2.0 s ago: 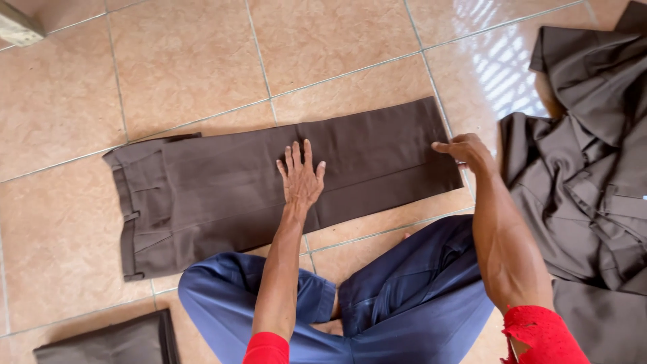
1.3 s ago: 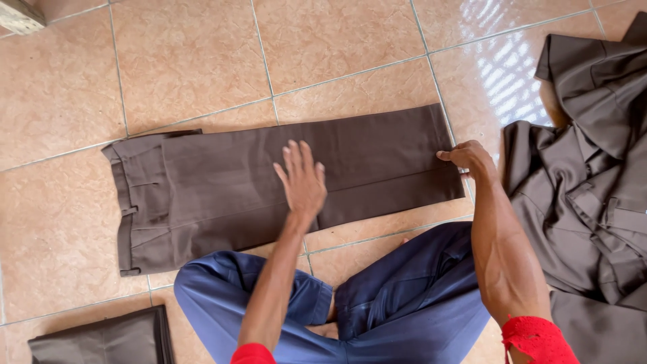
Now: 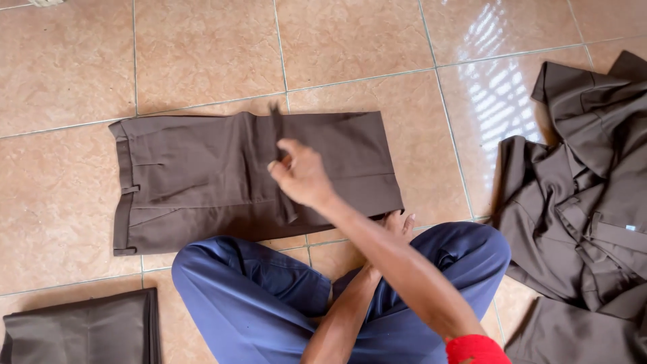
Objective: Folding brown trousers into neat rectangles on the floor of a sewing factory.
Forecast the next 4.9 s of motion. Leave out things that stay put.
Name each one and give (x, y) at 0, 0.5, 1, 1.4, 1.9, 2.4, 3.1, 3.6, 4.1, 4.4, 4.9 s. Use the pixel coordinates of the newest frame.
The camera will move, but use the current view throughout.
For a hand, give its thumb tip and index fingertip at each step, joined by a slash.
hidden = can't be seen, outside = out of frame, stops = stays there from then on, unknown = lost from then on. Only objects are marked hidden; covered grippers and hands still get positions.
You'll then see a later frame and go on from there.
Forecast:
brown trousers: (258, 180) (268, 175) (279, 177) (294, 167) (299, 169) (297, 169) (297, 165) (299, 164) (297, 163) (299, 159) (304, 160)
left hand: (415, 214)/(403, 204) (402, 208)/(398, 220) (339, 217)/(337, 226) (308, 206)/(304, 212) (308, 196)/(297, 193) (314, 201)/(297, 191) (311, 197)/(295, 188) (309, 196)/(293, 187) (322, 205)/(309, 185) (323, 204)/(312, 184) (320, 211)/(303, 194)
right hand: (277, 166)/(282, 146) (395, 167)/(413, 160) (410, 163)/(414, 166) (426, 170)/(437, 169) (429, 183)/(439, 177) (409, 177)/(411, 154) (391, 140)/(406, 124) (413, 149)/(441, 140) (425, 168)/(435, 165) (431, 173)/(440, 170) (439, 152)/(449, 149)

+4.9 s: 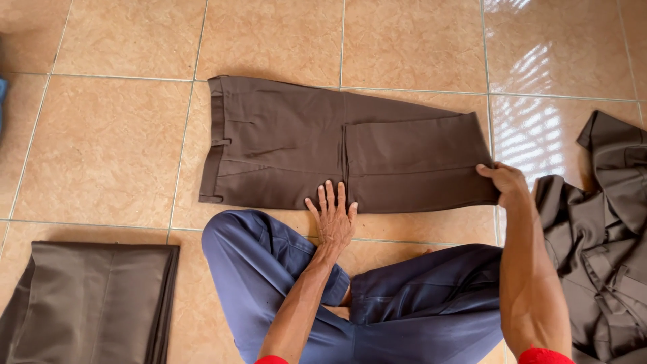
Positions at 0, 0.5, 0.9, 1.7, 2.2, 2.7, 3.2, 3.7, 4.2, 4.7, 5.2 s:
brown trousers: (346, 152) (364, 158) (377, 144) (326, 154) (335, 156) (328, 165) (327, 167) (333, 166) (356, 156) stops
left hand: (355, 203)/(340, 183) (379, 227)/(373, 206) (397, 214)/(389, 197) (312, 206)/(314, 205) (268, 185)/(263, 186) (265, 214)/(261, 209) (269, 213)/(266, 214) (270, 216)/(262, 194) (388, 204)/(376, 181) (394, 208)/(380, 183) (396, 203)/(382, 179)
right hand: (479, 166)/(488, 165) (514, 160)/(514, 156) (457, 116)/(463, 94) (384, 206)/(397, 198) (384, 208)/(393, 207) (387, 209)/(395, 208) (389, 208)/(394, 209) (394, 209)/(399, 209) (391, 183)/(399, 163) (384, 155)/(400, 135) (407, 113)/(423, 102)

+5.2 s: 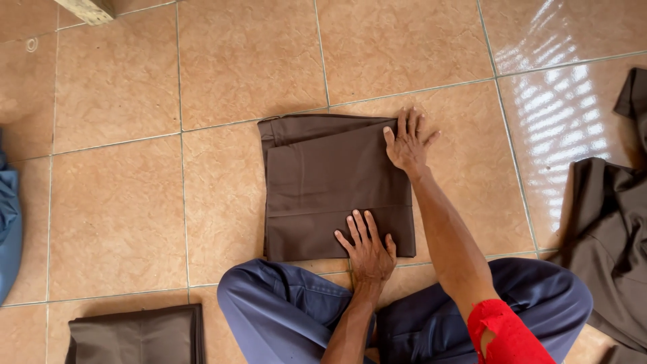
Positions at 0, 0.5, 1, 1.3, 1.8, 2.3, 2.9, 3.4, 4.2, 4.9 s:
brown trousers: (338, 188) (334, 197) (334, 205) (340, 218) outside outside outside outside outside outside
left hand: (386, 233)/(367, 210) (379, 235)/(365, 213) (289, 230)/(263, 224) (316, 243)/(296, 237) outside/(308, 354) outside outside outside outside outside
right hand: (387, 127)/(405, 109) (390, 196)/(406, 173) (395, 228)/(418, 216) (420, 229)/(433, 224) (511, 243)/(507, 240) (267, 358)/(281, 358) outside outside/(211, 356) (164, 337)/(174, 329) (237, 361)/(233, 352)

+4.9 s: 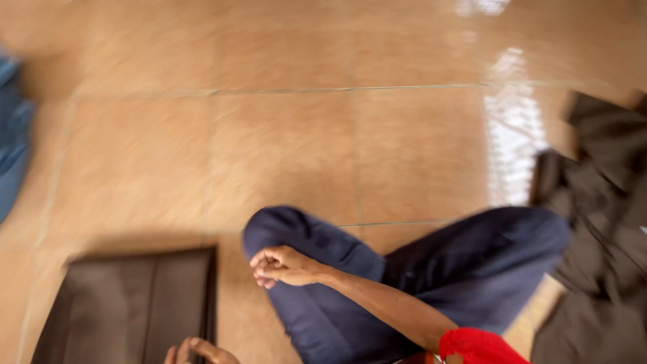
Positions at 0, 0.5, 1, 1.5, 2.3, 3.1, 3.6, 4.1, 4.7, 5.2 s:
brown trousers: hidden outside outside outside (530, 273) (505, 110) (453, 117) (456, 123) (438, 135) (432, 130)
left hand: (192, 341)/(191, 341) (370, 228)/(371, 224) (359, 225)/(356, 222) (378, 214)/(381, 214) (400, 256)/(410, 235) outside (289, 93)/(276, 62) (371, 169)/(362, 150) (417, 201)/(409, 197) (395, 195)/(381, 195)
right hand: (261, 272)/(254, 268) (639, 230)/(636, 223) outside (595, 256)/(597, 250) (612, 271)/(564, 269) (523, 136)/(474, 100) (583, 59)/(593, 38) (502, 133)/(504, 113) (479, 133)/(482, 147) (465, 140)/(461, 129)

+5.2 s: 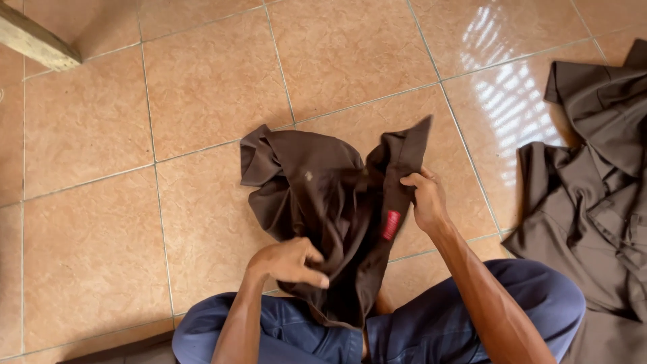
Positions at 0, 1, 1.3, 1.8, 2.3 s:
brown trousers: (334, 217) (342, 220) (343, 215) (331, 210) (326, 204)
left hand: (327, 272)/(319, 266) (316, 219)/(314, 208) (261, 218)/(271, 202) (273, 224)/(284, 222) (343, 230)/(334, 208)
right hand: (405, 182)/(401, 167) (407, 211)/(404, 223) (468, 191)/(448, 169) (406, 207)/(403, 187) (370, 237)/(370, 221)

